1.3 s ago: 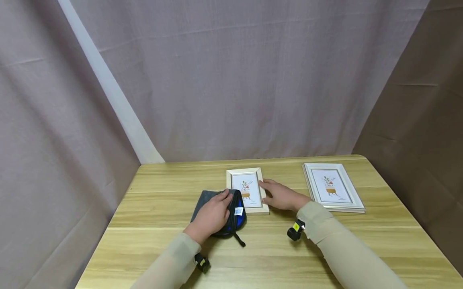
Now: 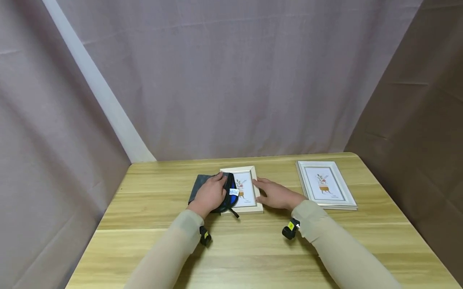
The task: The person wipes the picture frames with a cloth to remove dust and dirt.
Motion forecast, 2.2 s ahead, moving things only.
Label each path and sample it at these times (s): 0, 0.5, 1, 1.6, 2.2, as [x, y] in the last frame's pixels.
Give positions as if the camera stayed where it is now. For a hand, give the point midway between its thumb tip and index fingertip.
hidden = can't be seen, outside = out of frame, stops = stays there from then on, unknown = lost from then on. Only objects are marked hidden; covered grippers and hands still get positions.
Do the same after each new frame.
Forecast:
dark gray and blue cleaning cloth: [213, 193] [213, 190] [212, 191] [211, 203] [210, 214]
left hand: [233, 182] [233, 180] [234, 183] [234, 194] [234, 203]

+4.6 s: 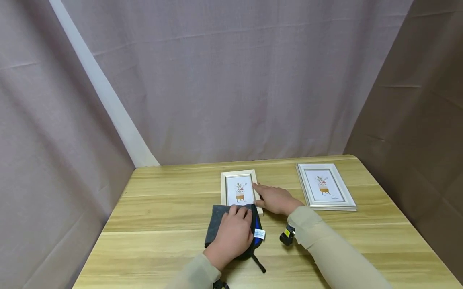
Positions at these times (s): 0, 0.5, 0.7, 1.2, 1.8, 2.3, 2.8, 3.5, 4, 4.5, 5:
dark gray and blue cleaning cloth: [233, 230] [238, 231] [237, 230] [233, 232] [226, 232] [227, 228] [227, 225] [228, 217] [227, 212] stops
left hand: [259, 219] [263, 219] [262, 219] [250, 218] [248, 216] [248, 210] [248, 206] [247, 197] [246, 192] stops

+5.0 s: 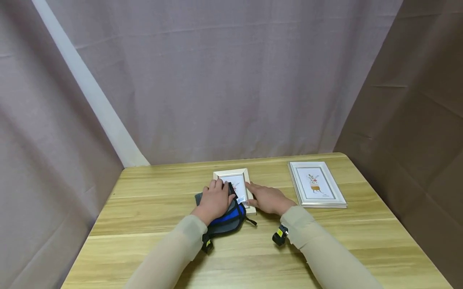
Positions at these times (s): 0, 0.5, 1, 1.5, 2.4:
dark gray and blue cleaning cloth: [219, 209] [220, 216] [220, 225] [223, 233] [230, 250]
left hand: [238, 188] [239, 196] [243, 207] unknown

